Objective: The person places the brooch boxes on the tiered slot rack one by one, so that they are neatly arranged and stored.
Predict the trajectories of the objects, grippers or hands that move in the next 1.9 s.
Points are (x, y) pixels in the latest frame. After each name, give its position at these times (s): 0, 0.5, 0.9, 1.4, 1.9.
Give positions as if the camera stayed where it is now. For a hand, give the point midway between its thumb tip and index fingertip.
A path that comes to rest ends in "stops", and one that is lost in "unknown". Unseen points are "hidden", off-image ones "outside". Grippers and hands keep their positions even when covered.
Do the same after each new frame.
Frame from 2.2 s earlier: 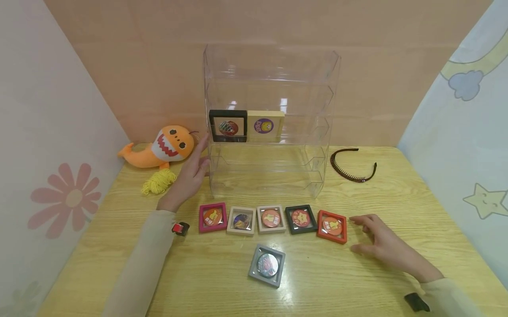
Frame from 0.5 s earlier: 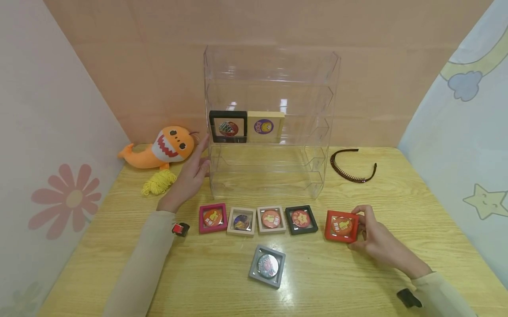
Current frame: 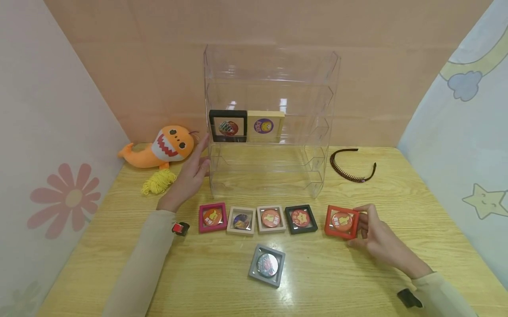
red brooch box: (341, 222) (344, 218) (345, 220) (344, 215) (328, 200)
right hand: (356, 229) (361, 225) (361, 227) (361, 223) (345, 206)

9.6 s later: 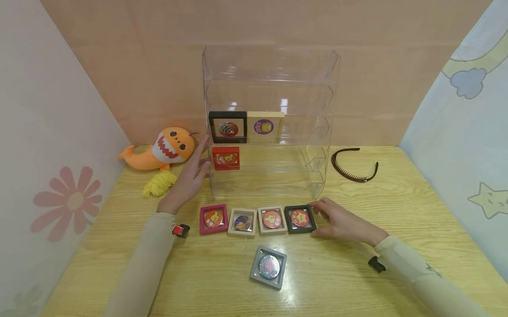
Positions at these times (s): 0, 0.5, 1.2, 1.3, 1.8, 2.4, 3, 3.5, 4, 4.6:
dark green brooch box with star badge: (300, 218) (300, 220) (306, 219) (307, 218) (307, 216) (303, 206) (283, 182) (271, 164) (260, 153) (254, 158)
right hand: (315, 223) (314, 224) (320, 223) (321, 223) (323, 215) (322, 206) (302, 183) (288, 163) (275, 151) (267, 155)

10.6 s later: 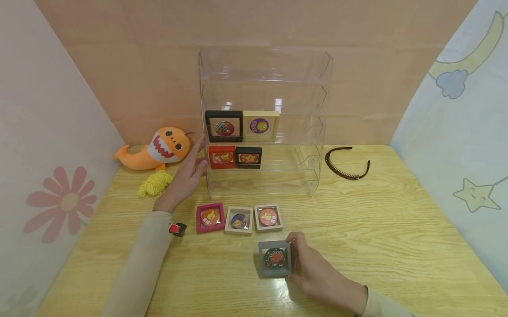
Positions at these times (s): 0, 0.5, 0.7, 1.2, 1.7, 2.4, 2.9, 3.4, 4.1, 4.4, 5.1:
gray brooch box: (275, 259) (277, 259) (277, 258) (279, 253) (280, 255) (281, 250) (284, 232) (288, 202) (283, 162) (281, 155) (276, 154)
right hand: (291, 265) (294, 265) (294, 264) (296, 260) (297, 261) (299, 255) (304, 236) (308, 206) (302, 163) (299, 154) (292, 152)

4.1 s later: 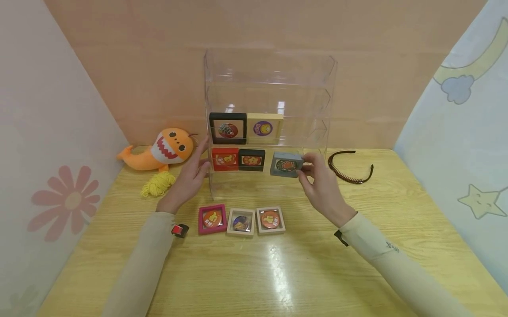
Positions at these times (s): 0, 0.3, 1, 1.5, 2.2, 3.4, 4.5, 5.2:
gray brooch box: (287, 165) (285, 157) (279, 157) (278, 161) stops
beige brooch box with orange badge: (271, 220) (271, 220) (271, 220) (271, 220) (271, 220) (271, 220) (273, 216) (268, 210)
right hand: (305, 166) (302, 157) (296, 155) (293, 158) (310, 172) (298, 221) (286, 219) (288, 217)

